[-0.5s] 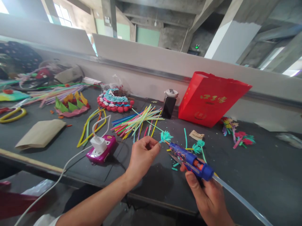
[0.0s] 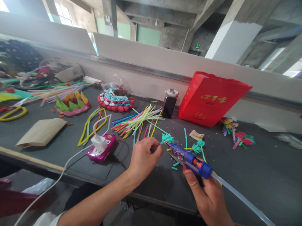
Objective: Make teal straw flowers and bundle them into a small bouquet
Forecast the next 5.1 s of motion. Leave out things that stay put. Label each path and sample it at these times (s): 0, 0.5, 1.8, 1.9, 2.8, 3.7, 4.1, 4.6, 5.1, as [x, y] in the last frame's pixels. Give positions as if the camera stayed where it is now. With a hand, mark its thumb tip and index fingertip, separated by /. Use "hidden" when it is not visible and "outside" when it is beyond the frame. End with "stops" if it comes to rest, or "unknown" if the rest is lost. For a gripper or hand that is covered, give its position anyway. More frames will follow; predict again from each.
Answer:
blue hot glue gun: [191, 161] [190, 161] [229, 154] [230, 156] [221, 173] [218, 178] stops
teal straw flower with blue stem: [167, 139] [166, 139] [163, 136] [161, 134] [162, 135] [161, 138] [166, 142] [168, 148] [172, 155]
short teal straw petal: [174, 168] [174, 168] [174, 168] [174, 168] [174, 168] [174, 168] [174, 168] [183, 159] [176, 154]
left hand: [158, 147]/[159, 152] [158, 146]/[159, 152] [156, 143]/[156, 146] [157, 142]/[155, 144] [157, 142]/[155, 144] [158, 144]/[155, 145] [159, 148]/[157, 151] [159, 154]/[159, 157] [162, 160]/[163, 163]
right hand: [187, 172]/[184, 165] [186, 172]/[184, 163] [219, 160]/[219, 159] [221, 162]/[222, 165] [223, 183]/[217, 176] [217, 166]/[216, 168] [176, 167]/[175, 169] [183, 160]/[182, 163] [182, 156]/[178, 151]

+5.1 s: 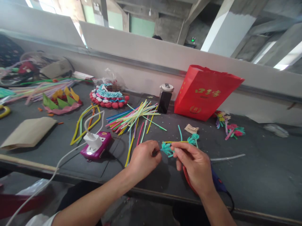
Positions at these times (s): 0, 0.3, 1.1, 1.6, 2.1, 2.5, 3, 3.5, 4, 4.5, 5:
left hand: [157, 154]/[158, 157] [157, 155]/[158, 157] [158, 154]/[162, 155] [158, 153]/[163, 155] [160, 154]/[164, 156] [161, 154]/[166, 156] [161, 153]/[165, 155] [161, 153]/[166, 156] [162, 153]/[167, 157] [162, 149]/[166, 152] [165, 146]/[163, 147]
right hand: [176, 149]/[173, 145] [172, 150]/[169, 149] [171, 149]/[170, 148] [170, 150]/[169, 149] [171, 149]/[170, 149] [171, 149]/[170, 148] [170, 149]/[169, 149] [171, 149]/[169, 149] [171, 149]/[169, 149] [175, 147]/[173, 141] [178, 151]/[176, 144]

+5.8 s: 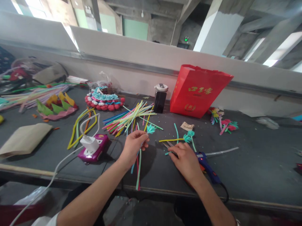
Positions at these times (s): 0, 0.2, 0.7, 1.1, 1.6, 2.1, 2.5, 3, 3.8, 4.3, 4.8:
blue hot glue gun: [203, 161] [203, 161] [202, 160] [202, 158] [203, 151] stops
scissors with red and yellow handles: [172, 148] [172, 148] [172, 148] [172, 148] [172, 148] [172, 148] [183, 159] [182, 175] [179, 174] [175, 171] [175, 169]
left hand: [150, 135]/[147, 136] [148, 135]/[148, 136] [148, 135]/[148, 132] [169, 155]/[166, 154] [165, 151]/[164, 154] [163, 153]/[162, 155] [160, 151]/[160, 154] [158, 150]/[159, 153] [164, 153]/[160, 156] [167, 155]/[161, 159] [164, 149]/[160, 155]
right hand: [172, 152]/[169, 151] [174, 158]/[172, 157] [206, 166]/[207, 162] [207, 164]/[207, 162] [208, 156]/[209, 156] [198, 162]/[197, 156] [198, 177]/[190, 162] [195, 201]/[185, 178] [185, 200]/[172, 177] [178, 183]/[169, 174] [178, 180]/[169, 173]

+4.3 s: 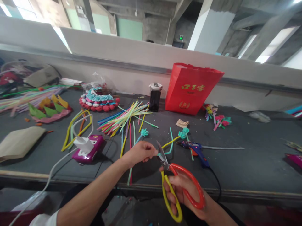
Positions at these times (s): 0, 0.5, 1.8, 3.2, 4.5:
scissors with red and yellow handles: [167, 166] [167, 164] [157, 147] [164, 142] [163, 142]
short teal straw piece: [159, 155] [158, 152] hidden [154, 138] [150, 135]
left hand: [160, 152]/[154, 156] [158, 147]/[155, 153] [150, 138]/[149, 140] [153, 140]/[152, 144] [151, 139]/[149, 142]
right hand: [170, 178]/[163, 170] [170, 175]/[163, 169] [149, 162]/[158, 142] [155, 149]/[163, 138] [159, 150]/[163, 138]

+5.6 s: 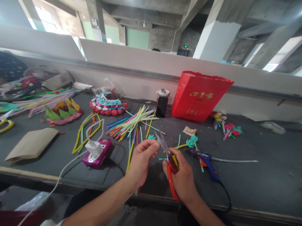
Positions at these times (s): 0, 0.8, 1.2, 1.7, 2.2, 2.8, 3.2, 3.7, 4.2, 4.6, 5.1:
scissors with red and yellow handles: [169, 154] [168, 155] [171, 153] [169, 157] [169, 159] [169, 161] [170, 162] [181, 149] [184, 150] [184, 150] [192, 145]
short teal straw piece: [159, 141] [158, 141] [158, 140] [158, 143] [159, 144] [159, 143] [159, 144] [165, 152] [169, 159] [170, 161] [169, 157]
left hand: [160, 144]/[159, 147] [160, 145]/[158, 146] [160, 144]/[159, 146] [160, 145]/[160, 150] [161, 146]/[160, 153] [160, 146]/[158, 152] [160, 146]/[159, 152] [168, 159]/[166, 167] [167, 161]/[167, 168] [170, 161]/[170, 166] [167, 158]/[166, 162]
right hand: [166, 161]/[167, 150] [170, 163]/[167, 150] [168, 160]/[170, 149] [166, 164]/[166, 153] [166, 165]/[165, 155] [165, 167]/[165, 157] [165, 167]/[166, 158] [170, 158]/[174, 145] [173, 157]/[177, 146] [173, 158]/[175, 147] [183, 152]/[185, 142]

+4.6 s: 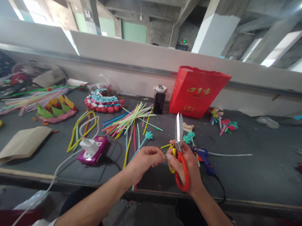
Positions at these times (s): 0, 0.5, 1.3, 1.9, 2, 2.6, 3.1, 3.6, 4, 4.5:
blue hot glue gun: [202, 154] [202, 154] [202, 154] [202, 154] [202, 154] [200, 153] [195, 152] [196, 153] [202, 146] [192, 147]
teal straw flower with blue stem: [149, 136] [149, 136] [149, 136] [149, 136] [149, 136] [148, 136] [157, 130] [160, 133] [161, 133] [157, 132]
scissors with red and yellow handles: [178, 146] [187, 141] [174, 164] [171, 161] stops
short teal straw piece: [166, 157] [165, 153] [157, 143] [172, 164] [172, 165] hidden hidden hidden hidden hidden
left hand: [166, 157]/[166, 162] [163, 155]/[162, 158] [157, 144]/[155, 149] [172, 162]/[169, 168] [173, 165]/[169, 169] [144, 144]/[146, 147] [152, 141]/[153, 144] [157, 144]/[157, 148] stops
right hand: [169, 155]/[172, 143] [179, 148]/[181, 138] [178, 170]/[176, 162] [169, 166]/[167, 166] [170, 168]/[167, 169] [199, 158]/[205, 160] [199, 156]/[202, 156] [197, 159]/[203, 165] [200, 155]/[199, 154] [186, 159]/[182, 153]

